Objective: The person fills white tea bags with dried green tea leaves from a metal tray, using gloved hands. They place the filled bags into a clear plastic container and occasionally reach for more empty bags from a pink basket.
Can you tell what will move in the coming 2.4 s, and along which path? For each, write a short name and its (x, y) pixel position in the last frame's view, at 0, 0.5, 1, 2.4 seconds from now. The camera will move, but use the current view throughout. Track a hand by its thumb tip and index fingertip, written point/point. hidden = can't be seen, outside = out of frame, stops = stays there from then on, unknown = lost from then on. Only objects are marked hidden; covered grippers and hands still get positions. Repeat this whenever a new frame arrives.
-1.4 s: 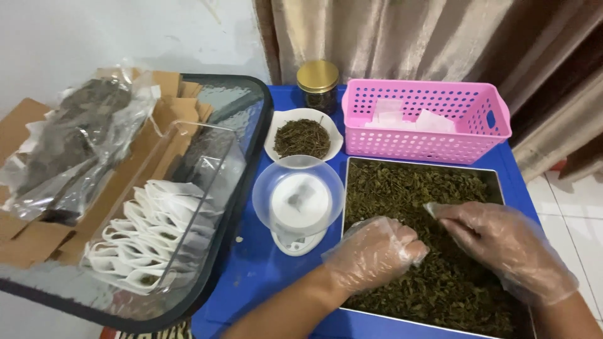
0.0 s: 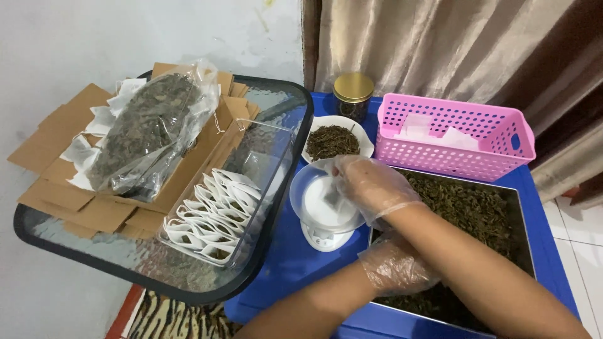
filled white tea bag: (332, 194) (272, 123) (209, 141) hidden
left hand: (432, 247)/(442, 236) (394, 263)/(385, 271) (242, 245)/(181, 224) (244, 240)/(193, 215)
right hand: (338, 176)/(335, 192) (324, 143)/(290, 123) (238, 147)/(204, 132) (189, 196)/(215, 210)

